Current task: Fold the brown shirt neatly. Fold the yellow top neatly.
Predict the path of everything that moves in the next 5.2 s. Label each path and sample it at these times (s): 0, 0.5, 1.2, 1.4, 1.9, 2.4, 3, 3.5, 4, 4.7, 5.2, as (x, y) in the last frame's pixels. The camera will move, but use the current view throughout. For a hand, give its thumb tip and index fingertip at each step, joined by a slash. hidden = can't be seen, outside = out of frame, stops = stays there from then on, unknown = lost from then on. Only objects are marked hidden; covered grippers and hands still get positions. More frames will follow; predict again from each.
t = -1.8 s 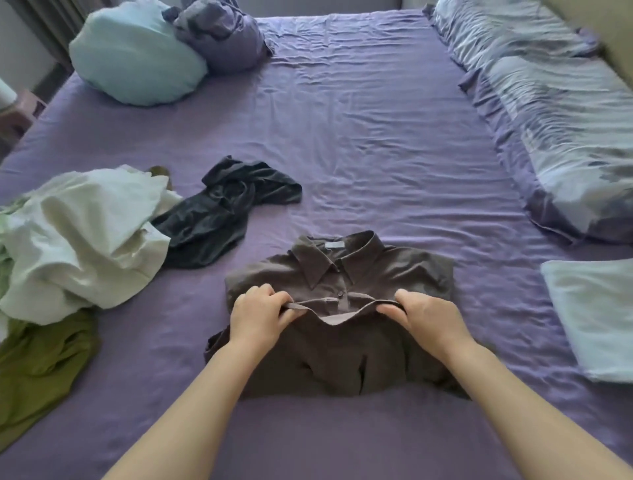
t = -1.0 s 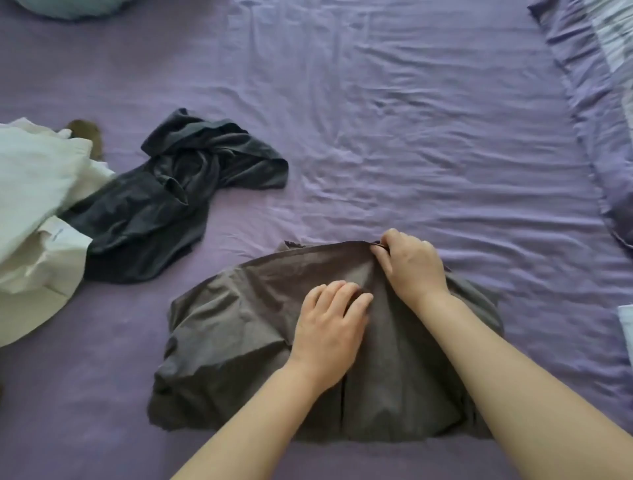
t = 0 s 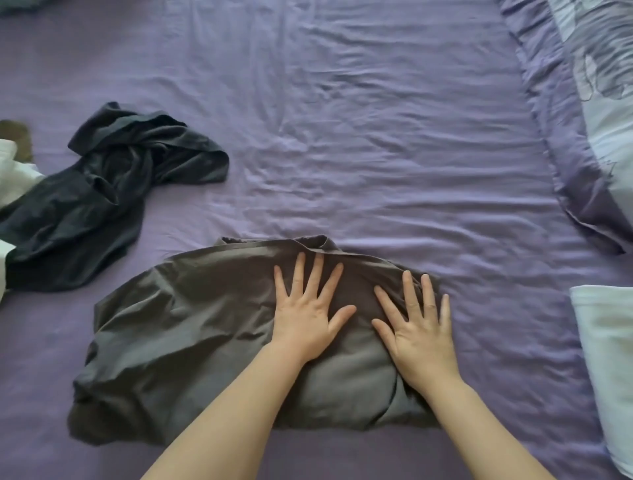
brown collared shirt: (257, 341) (247, 351) (123, 400) (72, 395) (92, 357) (142, 347) (130, 372) (422, 451) outside outside outside
left hand: (351, 303)/(336, 261) (375, 320)/(361, 274) (228, 280)/(237, 274) (137, 273)/(150, 266) (131, 320)/(135, 283) (166, 359)/(155, 313) (116, 304)/(102, 301) (342, 339)/(292, 273) outside outside outside
right hand: (377, 323)/(380, 295) (398, 314)/(436, 263) (285, 316)/(284, 267) (173, 342)/(193, 285) (166, 321)/(188, 282) (212, 331)/(229, 292) (261, 316)/(281, 308) (521, 371)/(540, 330) outside outside outside

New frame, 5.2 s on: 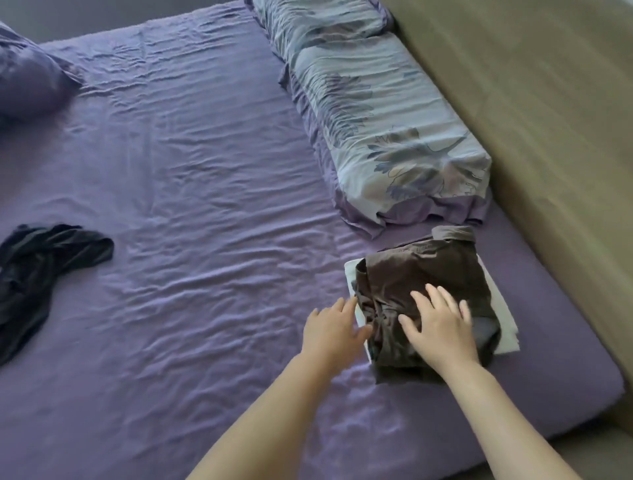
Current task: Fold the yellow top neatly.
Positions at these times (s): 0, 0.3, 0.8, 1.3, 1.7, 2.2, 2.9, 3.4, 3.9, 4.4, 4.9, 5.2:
brown collared shirt: (425, 302) (390, 302) stops
left hand: (369, 321)/(354, 295) (266, 368)/(253, 360) outside outside outside outside outside unknown
right hand: (401, 313)/(412, 288) (293, 367)/(300, 342) outside/(31, 477) outside outside outside outside unknown

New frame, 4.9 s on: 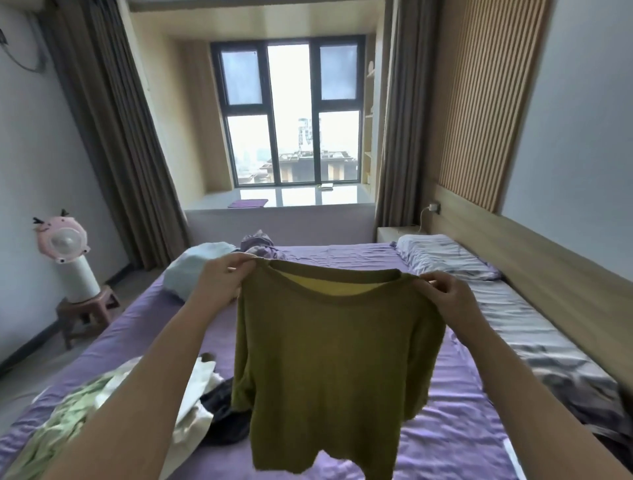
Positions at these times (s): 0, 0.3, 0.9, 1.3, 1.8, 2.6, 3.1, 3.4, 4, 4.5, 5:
olive-yellow top: (331, 361) (337, 380) (324, 479) outside (348, 452) (348, 432) (347, 432) (351, 428) (355, 428) (352, 427) (350, 442)
left hand: (254, 261)/(259, 259) (261, 279)/(253, 281) (281, 414)/(277, 420) (292, 449)/(293, 452) (295, 392)/(294, 396) (309, 395)/(311, 382) (380, 402)/(392, 391) (388, 400)/(389, 395) (383, 386)/(381, 379) (409, 426)/(399, 396) (384, 431)/(377, 408)
right hand: (413, 279)/(412, 280) (420, 285)/(414, 287) (397, 404)/(405, 416) (403, 444)/(399, 443) (385, 391)/(388, 396) (387, 387)/(389, 389) (402, 421)/(402, 420) (407, 414)/(410, 407) (446, 410)/(454, 407) (457, 402)/(463, 403) (416, 428)/(415, 413)

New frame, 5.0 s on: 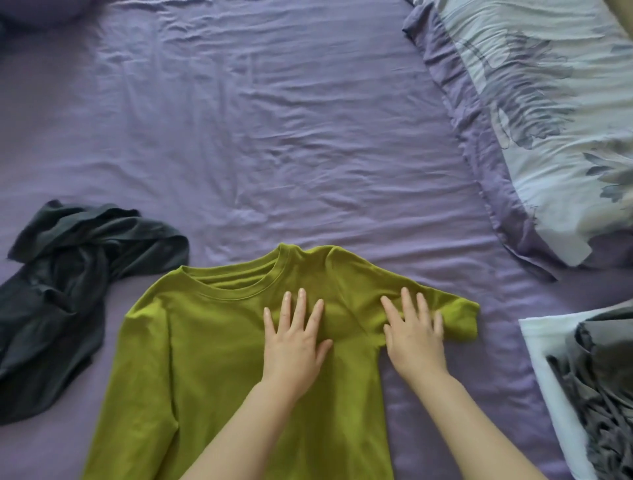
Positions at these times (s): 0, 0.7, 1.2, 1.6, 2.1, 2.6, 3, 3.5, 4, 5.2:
olive-yellow top: (267, 376) (273, 385) (245, 393) (223, 393) (235, 396) (241, 397) (225, 403) (231, 414) (244, 415) outside
left hand: (330, 335)/(319, 295) (132, 379)/(109, 366) (91, 385)/(80, 378) outside (114, 406)/(111, 367) (21, 407)/(22, 391) (2, 403)/outside outside outside outside
right hand: (385, 321)/(385, 291) (190, 372)/(162, 343) (118, 343)/(115, 335) (90, 331)/(88, 324) (134, 398)/(150, 357) (95, 384)/(92, 351) (82, 399)/(96, 347) (187, 458)/(226, 427) outside/(386, 464) outside

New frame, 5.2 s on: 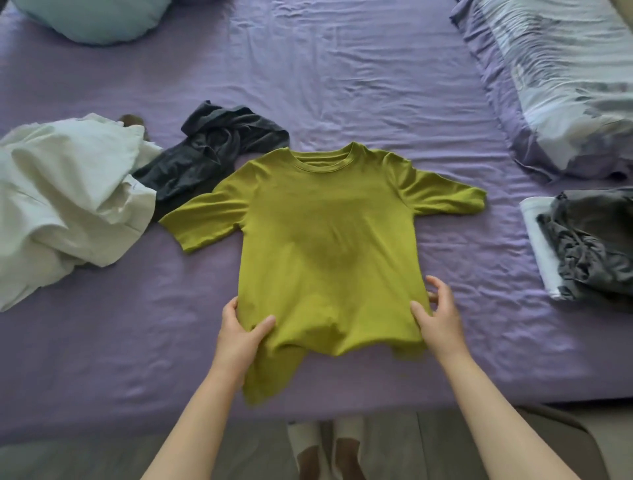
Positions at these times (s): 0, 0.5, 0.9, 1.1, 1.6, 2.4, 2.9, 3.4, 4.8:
olive-yellow top: (328, 252) (328, 262) (329, 274) (331, 270) (329, 273) (326, 238) (330, 216) (335, 213) (330, 233)
left hand: (272, 316)/(246, 297) (263, 352)/(232, 336) (249, 358)/(228, 332) (261, 367)/(255, 329) (315, 360)/(319, 354) (384, 218)/(392, 192) (397, 211)/(399, 173) (383, 152)/(389, 167) (315, 205)/(312, 189)
right hand: (410, 303)/(424, 279) (404, 353)/(426, 331) (418, 362)/(436, 341) (412, 380)/(423, 343) (371, 359)/(366, 338) (447, 192)/(441, 178) (450, 169)/(456, 169) (402, 158)/(397, 155) (356, 203)/(356, 182)

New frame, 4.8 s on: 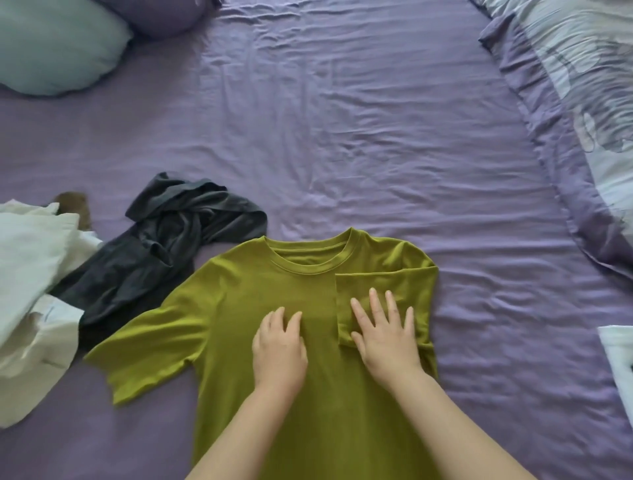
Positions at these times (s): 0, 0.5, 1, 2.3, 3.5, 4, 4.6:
olive-yellow top: (318, 366) (325, 371) (322, 376) (320, 388) (317, 437) (311, 417) (309, 385)
left hand: (296, 331)/(294, 303) (163, 346)/(161, 319) (133, 343)/(120, 337) (265, 353)/(248, 315) outside outside (258, 375)/(254, 387)
right hand: (354, 327)/(355, 292) (251, 352)/(251, 314) (201, 342)/(205, 307) (292, 379)/(284, 338) outside outside (351, 380)/(356, 392)

